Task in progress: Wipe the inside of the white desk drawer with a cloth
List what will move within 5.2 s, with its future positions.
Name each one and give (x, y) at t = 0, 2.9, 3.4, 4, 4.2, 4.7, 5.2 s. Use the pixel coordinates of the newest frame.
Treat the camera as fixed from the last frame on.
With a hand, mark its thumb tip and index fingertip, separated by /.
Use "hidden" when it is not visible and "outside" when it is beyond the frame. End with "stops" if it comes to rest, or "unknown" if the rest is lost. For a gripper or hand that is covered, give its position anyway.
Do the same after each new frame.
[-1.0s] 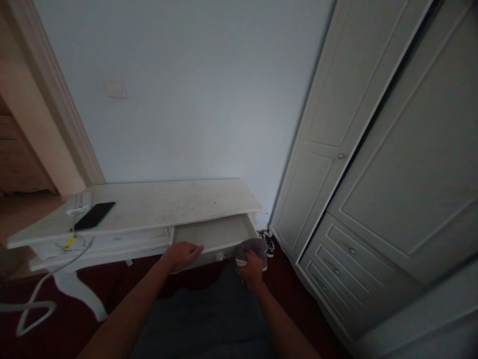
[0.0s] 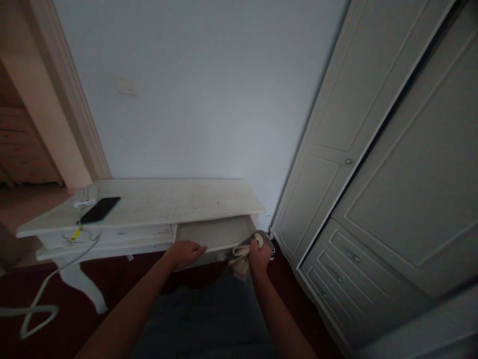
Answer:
grey-brown cloth with cream stripes: (249, 255) (236, 251) (223, 256) (224, 252) (229, 256) (229, 251) (249, 251)
right hand: (250, 242)/(249, 245) (220, 241)/(223, 240) (206, 250)/(207, 246) (199, 254)/(203, 247) (211, 249)/(214, 242) (207, 249)/(211, 244) (234, 240)/(235, 237)

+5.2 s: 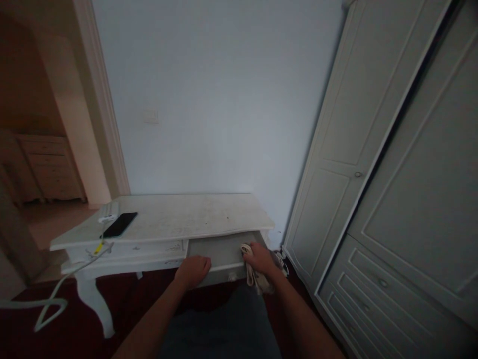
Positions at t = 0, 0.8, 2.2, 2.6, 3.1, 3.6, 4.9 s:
grey-brown cloth with cream stripes: (260, 269) (263, 268) (252, 265) (242, 267) (266, 268) (236, 268) (262, 268)
right hand: (243, 257)/(245, 254) (244, 261)/(246, 258) (231, 264)/(237, 261) (213, 269)/(220, 264) (246, 258)/(249, 257) (206, 271)/(213, 267) (245, 259)/(247, 255)

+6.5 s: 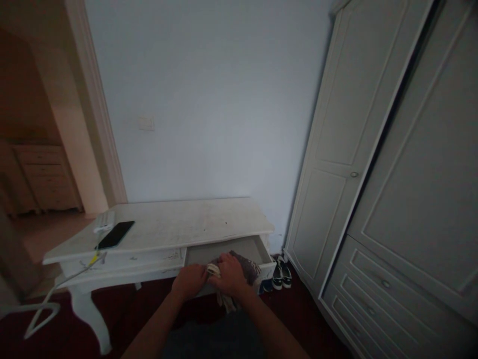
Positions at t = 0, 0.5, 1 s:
grey-brown cloth with cream stripes: (236, 272) (257, 271) (228, 278)
left hand: (208, 268)/(204, 276) (209, 266)/(205, 275) (211, 252)/(213, 259)
right hand: (212, 277)/(217, 271) (236, 265)/(240, 262) (208, 275)/(209, 276)

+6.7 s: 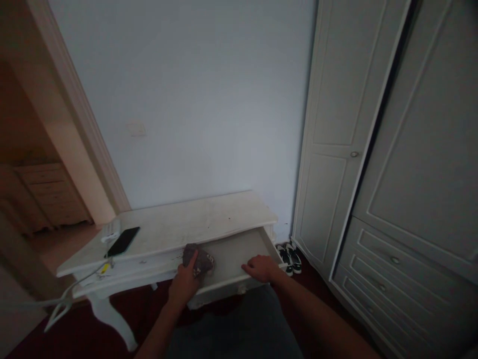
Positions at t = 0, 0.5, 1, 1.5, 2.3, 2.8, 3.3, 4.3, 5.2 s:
grey-brown cloth with cream stripes: (198, 261) (196, 262) (197, 280) (189, 279) (236, 286) (199, 272) (236, 284) (232, 286) (227, 288)
left hand: (200, 271)/(195, 254) (198, 272)/(198, 261) (191, 295)/(196, 277) (189, 284)/(188, 275) (230, 291)/(237, 264) (198, 284)/(203, 271) (225, 297)/(236, 271) (220, 295)/(232, 273) (218, 300)/(226, 274)

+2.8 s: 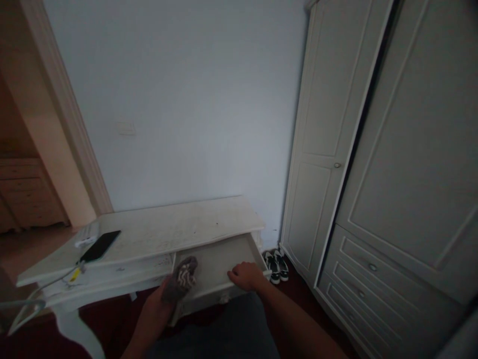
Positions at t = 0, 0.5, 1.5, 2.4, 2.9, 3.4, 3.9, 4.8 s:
grey-brown cloth with cream stripes: (181, 279) (220, 292) (215, 294) (210, 296) (207, 299) (214, 293) (213, 292) (204, 296)
left hand: (179, 292)/(186, 278) (207, 306)/(220, 279) (202, 304)/(216, 281) (200, 309)/(210, 282) (203, 310)/(209, 283) (216, 306)/(210, 290) (214, 311)/(215, 287) (195, 308)/(207, 280)

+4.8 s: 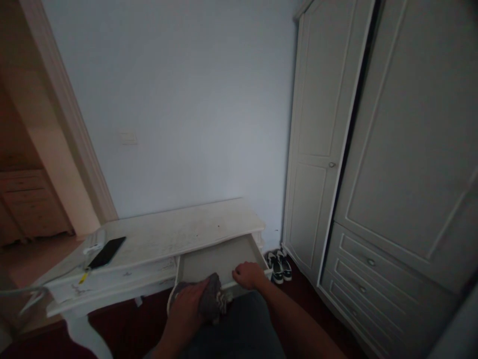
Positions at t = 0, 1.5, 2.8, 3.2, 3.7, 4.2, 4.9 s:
grey-brown cloth with cream stripes: (208, 297) (213, 298) (217, 294) (218, 292) (208, 291) (215, 297) (212, 297)
left hand: (200, 309)/(211, 281) (216, 308)/(211, 301) (222, 299)/(216, 292) (224, 299)/(217, 295) (222, 277)/(214, 285) (227, 295)/(218, 284) (223, 293)/(214, 288)

